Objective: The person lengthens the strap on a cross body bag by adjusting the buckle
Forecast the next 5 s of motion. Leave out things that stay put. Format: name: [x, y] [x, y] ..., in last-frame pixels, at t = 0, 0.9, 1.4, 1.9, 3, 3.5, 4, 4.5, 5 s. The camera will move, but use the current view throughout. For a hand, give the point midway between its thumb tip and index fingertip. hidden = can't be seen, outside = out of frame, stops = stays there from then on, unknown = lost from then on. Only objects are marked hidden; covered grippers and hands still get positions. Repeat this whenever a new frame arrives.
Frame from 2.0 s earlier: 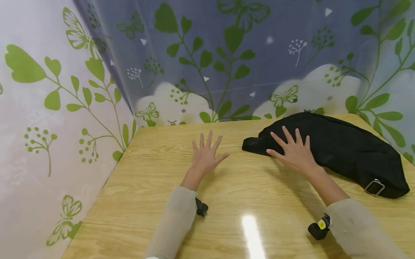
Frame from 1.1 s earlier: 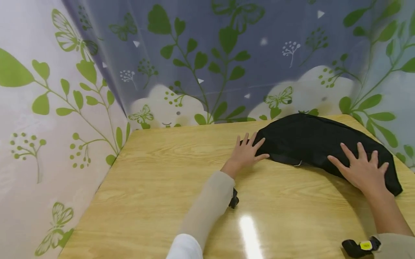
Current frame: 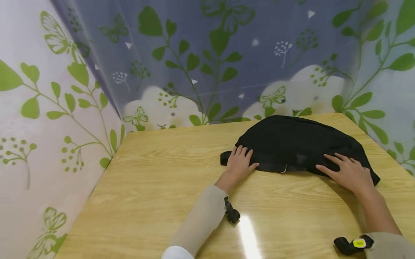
black cross body bag: [302, 145] [284, 149] [277, 150] [268, 149] [233, 148] [226, 148] [222, 147] stops
left hand: [253, 155] [244, 159] [238, 163] [232, 164] [203, 162] [197, 161] [193, 160] [192, 160] [196, 156]
right hand: [316, 159] [323, 164] [316, 163] [306, 159] [268, 154] [260, 152] [257, 151] [257, 151] [258, 158]

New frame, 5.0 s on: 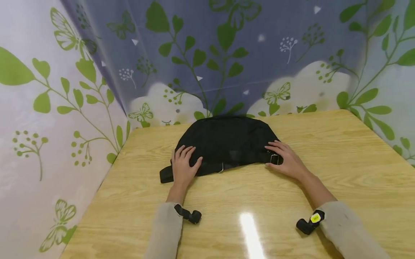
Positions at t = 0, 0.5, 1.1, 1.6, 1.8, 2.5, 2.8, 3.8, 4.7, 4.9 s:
left hand: [201, 152] [257, 152] [261, 155] [261, 153] [261, 153] [262, 153] [258, 153] [262, 153] stops

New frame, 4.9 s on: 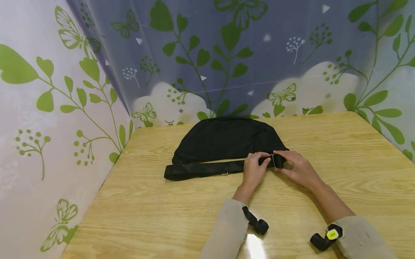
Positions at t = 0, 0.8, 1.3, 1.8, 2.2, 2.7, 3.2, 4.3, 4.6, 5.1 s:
right hand: [273, 160] [272, 161] [272, 161] [274, 160] [276, 158] [276, 158] [280, 156] [274, 159] [277, 158] [281, 157]

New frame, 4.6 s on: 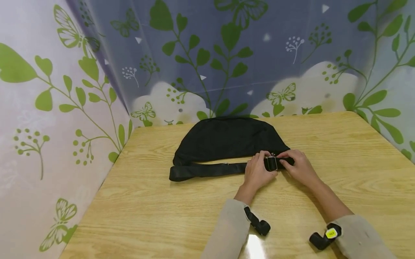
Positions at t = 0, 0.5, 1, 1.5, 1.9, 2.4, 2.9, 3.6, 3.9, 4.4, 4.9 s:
left hand: [269, 161] [269, 160] [268, 161] [265, 158] [260, 157] [262, 157] [263, 157] [262, 156] [259, 156] [262, 156] [270, 160]
right hand: [276, 158] [280, 157] [282, 156] [268, 163] [270, 161] [270, 162] [269, 163] [269, 162] [270, 161] [270, 161] [274, 161]

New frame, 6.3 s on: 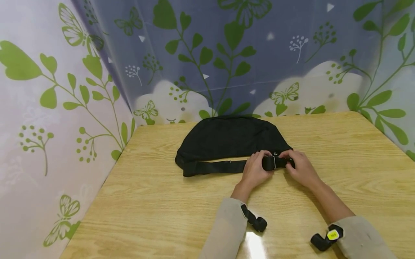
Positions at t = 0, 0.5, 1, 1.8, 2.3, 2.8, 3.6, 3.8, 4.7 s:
right hand: [281, 158] [276, 157] [279, 155] [274, 159] [278, 157] [281, 155] [271, 161] stops

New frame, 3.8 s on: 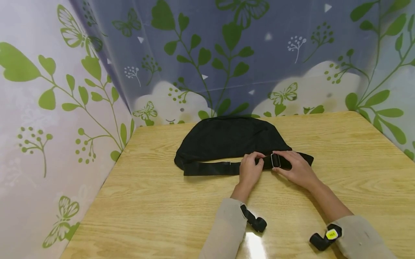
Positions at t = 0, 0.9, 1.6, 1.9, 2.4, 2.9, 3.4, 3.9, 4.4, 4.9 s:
left hand: [261, 156] [263, 156] [263, 156] [265, 156] [267, 159] [271, 162] [267, 160] [267, 160] [269, 162] [266, 160]

